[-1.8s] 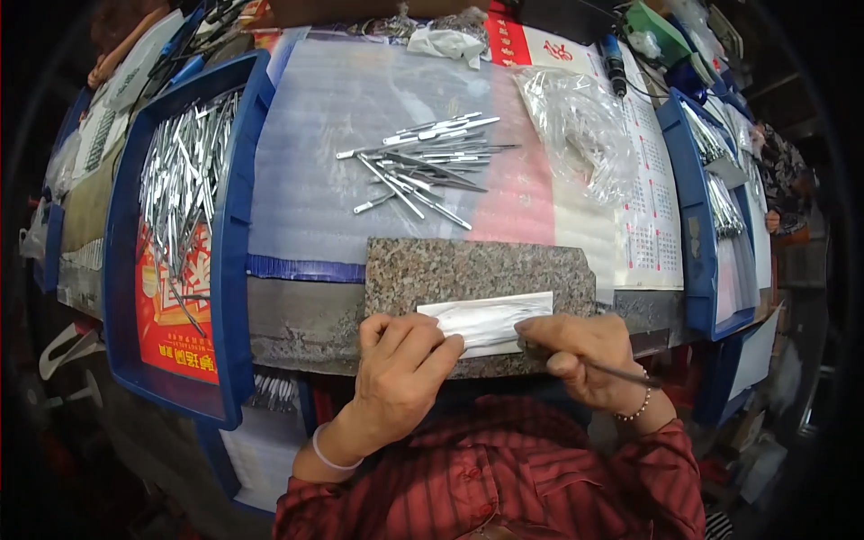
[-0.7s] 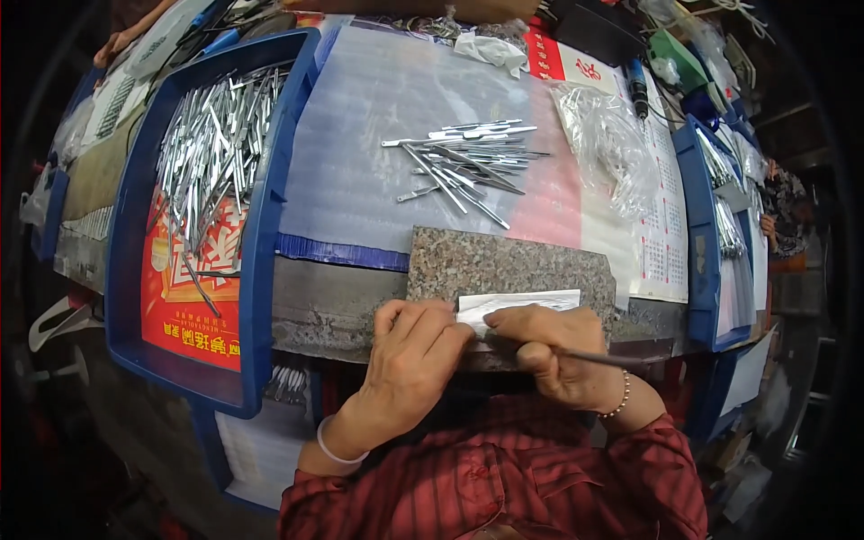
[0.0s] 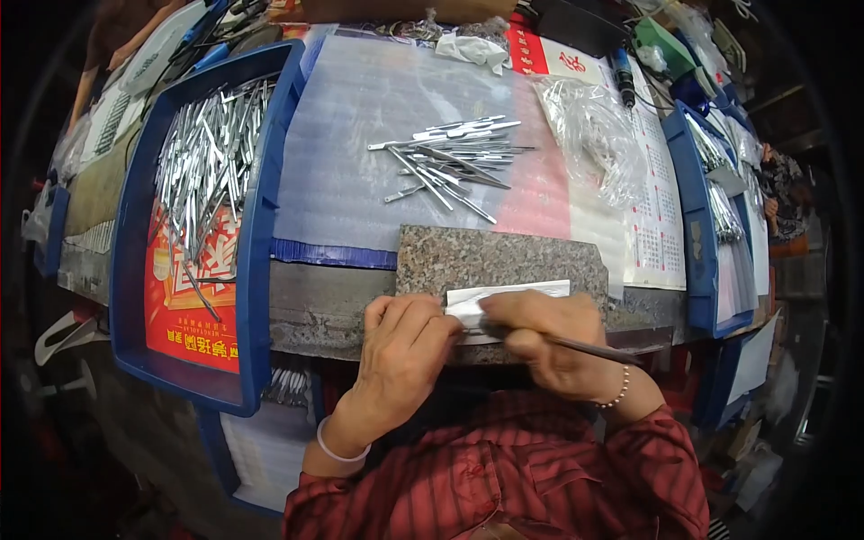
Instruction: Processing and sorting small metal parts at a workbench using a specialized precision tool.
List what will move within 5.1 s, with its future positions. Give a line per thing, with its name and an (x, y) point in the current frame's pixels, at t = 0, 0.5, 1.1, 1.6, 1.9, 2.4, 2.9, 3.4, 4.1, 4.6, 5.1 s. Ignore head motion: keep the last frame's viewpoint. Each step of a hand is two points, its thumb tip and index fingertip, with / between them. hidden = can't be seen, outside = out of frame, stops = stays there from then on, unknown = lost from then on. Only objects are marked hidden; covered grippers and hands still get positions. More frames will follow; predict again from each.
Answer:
dark-handled tool with long metal shaft: (556, 340) (640, 343) (585, 372) (560, 385) (531, 392) (515, 392) (626, 308) (561, 363) (625, 363) (628, 385) (535, 401)
slim shiny metal strip: (473, 329) (493, 332) (495, 416) (471, 420) (453, 423) (439, 426) (519, 343) (485, 337) (499, 333) (479, 385) (257, 382)
left hand: (449, 340)/(456, 329) (440, 346)/(446, 339) (453, 431)/(456, 431) (436, 436)/(440, 427) (427, 435)/(428, 426) (415, 437)/(413, 432) (473, 351)/(477, 344) (465, 349)/(468, 335) (462, 344)/(466, 334) (427, 395)/(422, 386) (215, 406)/(214, 406)
right hand: (508, 349)/(505, 321) (616, 329)/(598, 326) (533, 403)/(530, 393) (510, 409)/(507, 399) (487, 415)/(483, 406) (472, 415)/(468, 406) (589, 315)/(578, 312) (501, 361)/(500, 325) (625, 365)/(568, 338) (618, 374)/(583, 372) (499, 403)/(490, 401)

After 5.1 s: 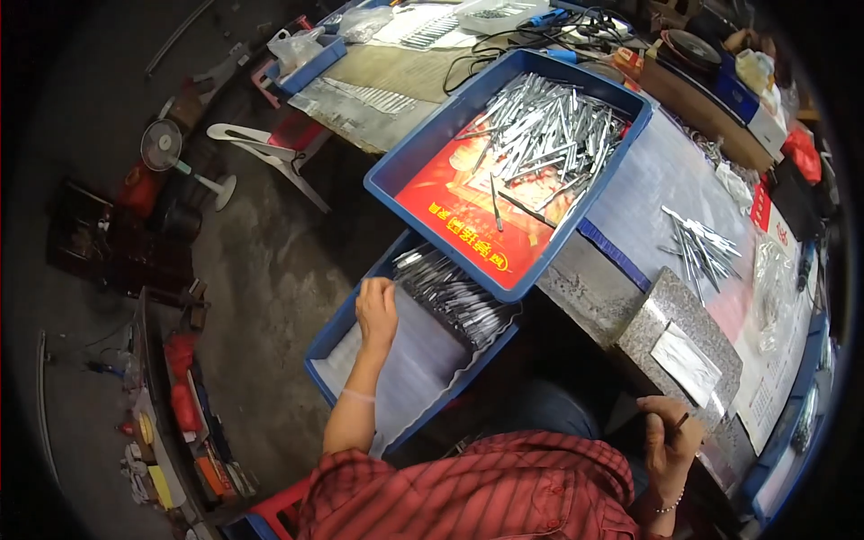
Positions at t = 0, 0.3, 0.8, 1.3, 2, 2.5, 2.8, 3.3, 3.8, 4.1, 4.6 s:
dark-handled tool with long metal shaft: (676, 425) (676, 432) (630, 449) (654, 474) (681, 470) (726, 471) (728, 478) (734, 478) (730, 470) (778, 325) (767, 298)
slim shiny metal strip: (472, 295) (406, 261) hidden hidden hidden hidden hidden hidden hidden hidden hidden
slim shiny metal strip: (697, 281) (697, 281) (697, 281) (690, 281) (719, 350) (695, 453) (676, 460) (685, 457) (688, 430) (674, 419) (656, 425)
left hand: (392, 287)/(391, 286) (395, 267)/(395, 265) (620, 335)/(634, 326) (680, 274)/(688, 271) (715, 352)/(726, 345) (664, 485)/(693, 458) unknown
right hand: (653, 416)/(652, 409) (654, 423)/(651, 418) (618, 453)/(627, 440) (643, 473)/(647, 465) (671, 456)/(674, 445) (703, 460)/(703, 454) (702, 463)/(701, 460) (711, 462)/(712, 456) (711, 450)/(710, 444) (764, 337)/(766, 337) (764, 320)/(768, 318)

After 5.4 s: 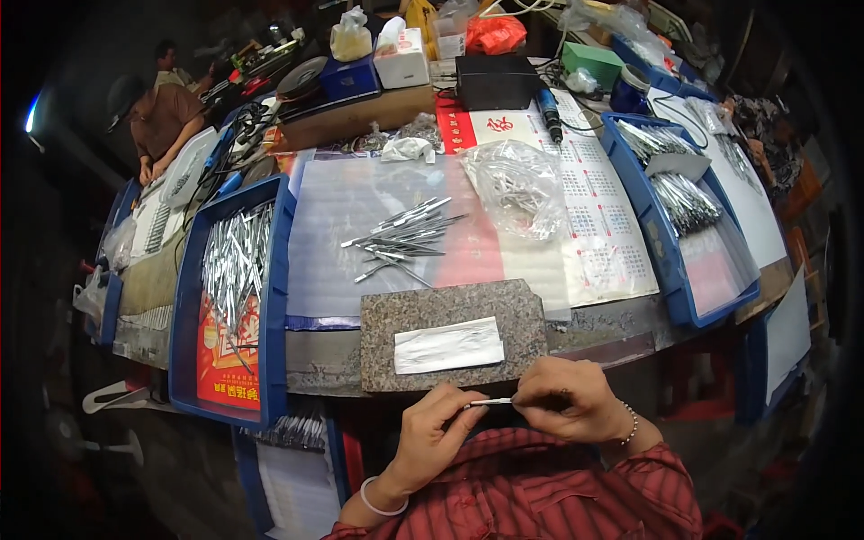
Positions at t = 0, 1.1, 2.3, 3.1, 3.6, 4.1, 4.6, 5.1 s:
dark-handled tool with long metal shaft: (556, 401) (538, 411) (499, 462) (513, 369) (502, 390) (438, 393) (517, 355) (554, 346)
slim shiny metal strip: (489, 401) (472, 430) (460, 425) (446, 363) (451, 361) (414, 368) (435, 362) (430, 389)
small white insert strip: hidden (482, 408) (466, 423) hidden hidden hidden hidden hidden
left hand: (480, 413)/(483, 396) (443, 406)/(463, 387) (450, 426)/(459, 414) (425, 380)/(426, 365) (423, 378)/(426, 362) (405, 379)/(406, 364) (406, 373)/(403, 365) (389, 404)/(385, 401)
right hand: (524, 408)/(520, 399) (499, 426)/(487, 405) (490, 437)/(478, 427) (464, 375)/(467, 357) (445, 371)/(452, 361) (405, 388)/(413, 370) (495, 342)/(482, 343) (531, 357)/(510, 356)

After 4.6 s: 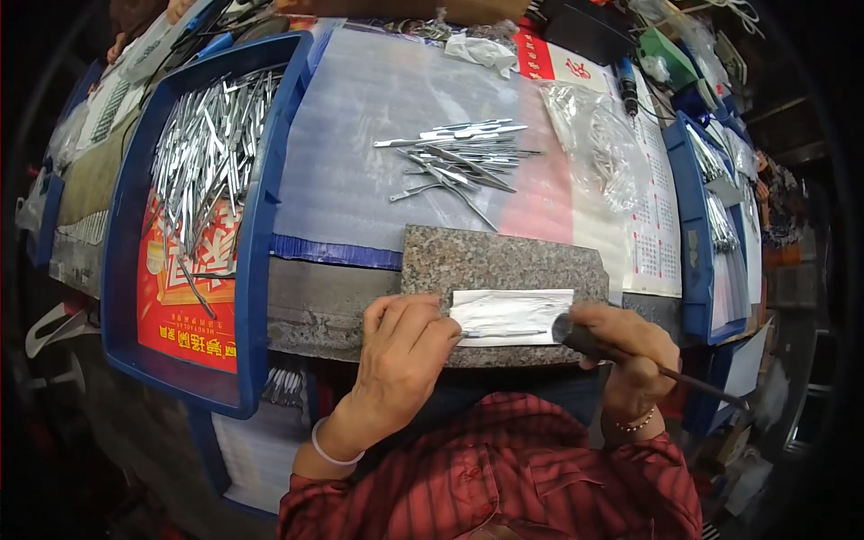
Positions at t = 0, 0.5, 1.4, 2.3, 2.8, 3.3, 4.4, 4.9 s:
dark-handled tool with long metal shaft: (645, 364) (632, 342) (544, 394) (616, 334) (600, 373) (552, 355) hidden (586, 358)
slim shiny metal strip: (497, 335) (487, 369) (460, 424) (512, 360) (493, 341) (485, 337) (206, 376) hidden
left hand: (451, 342)/(453, 333) (429, 384)/(432, 385) (429, 433)/(440, 422) (466, 377)/(472, 367) (473, 347)/(479, 335) (467, 356)/(469, 348) (203, 388)/(200, 387) (325, 422)/(313, 405)
right hand: (632, 347)/(586, 332) (608, 349)/(585, 342) (498, 416)/(491, 407) (566, 348)/(557, 344) (584, 385)/(544, 336) (502, 366)/(500, 338) (485, 449)/(479, 444) (560, 363)/(556, 349)

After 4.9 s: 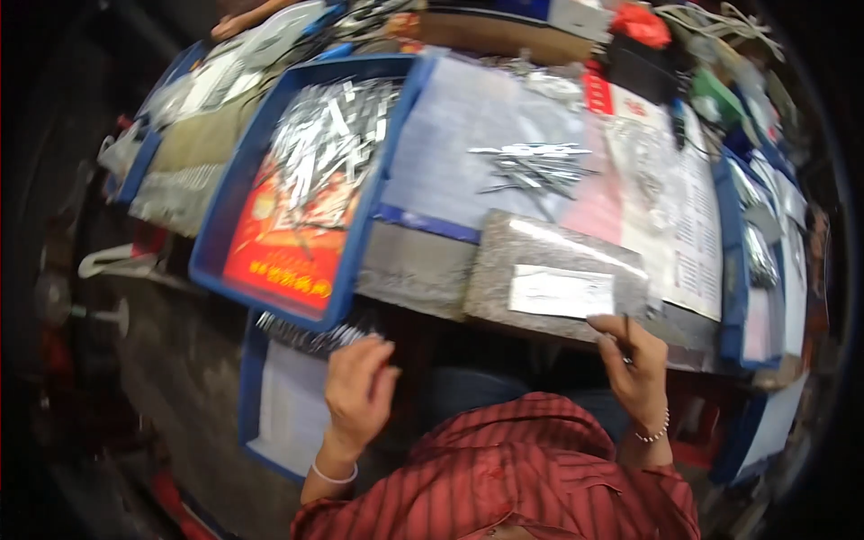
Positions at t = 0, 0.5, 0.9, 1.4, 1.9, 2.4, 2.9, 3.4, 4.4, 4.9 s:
dark-handled tool with long metal shaft: (626, 340) (616, 331) (623, 366) (671, 346) (657, 176) (640, 168) (697, 193) (675, 347) (621, 413) (581, 425)
slim shiny metal strip: (539, 204) (539, 204) (537, 208) (529, 201) (515, 386) (524, 411) (556, 398) (626, 354) (565, 390) (556, 373)
left hand: (389, 366)/(385, 344) (524, 350)/(531, 302) (517, 198)/(527, 186) (516, 213)/(512, 205) (498, 387)/(497, 380) (516, 401)/(525, 395) (554, 388)/(565, 377) (605, 349)/(616, 335) (545, 354)/(566, 351) (548, 354)/(565, 352)
right hand: (603, 343)/(601, 329) (605, 339)/(606, 321) (608, 372)/(601, 362) (653, 350)/(651, 340) (660, 196)/(658, 194) (654, 194)/(653, 187) (684, 218)/(682, 208) (661, 372)/(657, 355) (585, 404)/(588, 377) (566, 404)/(568, 378)

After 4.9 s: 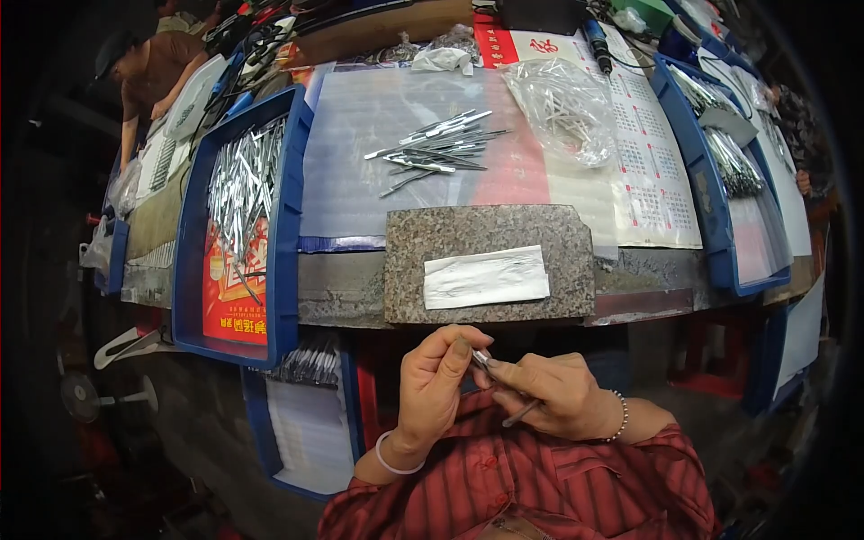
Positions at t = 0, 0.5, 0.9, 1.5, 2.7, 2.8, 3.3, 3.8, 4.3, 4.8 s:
dark-handled tool with long metal shaft: (525, 410) (551, 411) (576, 355) (551, 321) (461, 326) (478, 327) (461, 331) (534, 287) (522, 307) (544, 296)
slim shiny metal strip: (483, 360) (494, 362) (494, 318) (478, 301) (446, 302) (447, 302) (452, 300) (457, 299) (452, 299) (460, 297)
left hand: (461, 346)/(487, 338) (473, 357)/(485, 344) (462, 331)/(462, 320) (451, 313)/(452, 299) (430, 316)/(428, 303) (429, 315)/(428, 300) (427, 311)/(426, 298) stops
right hand: (507, 390)/(493, 365) (523, 384)/(513, 366) (546, 342)/(542, 305) (506, 312)/(514, 295) (431, 331)/(450, 311) (428, 322)/(446, 304) (437, 324)/(444, 305) (487, 292)/(483, 276) (464, 311)/(464, 286) (491, 298)/(486, 279)

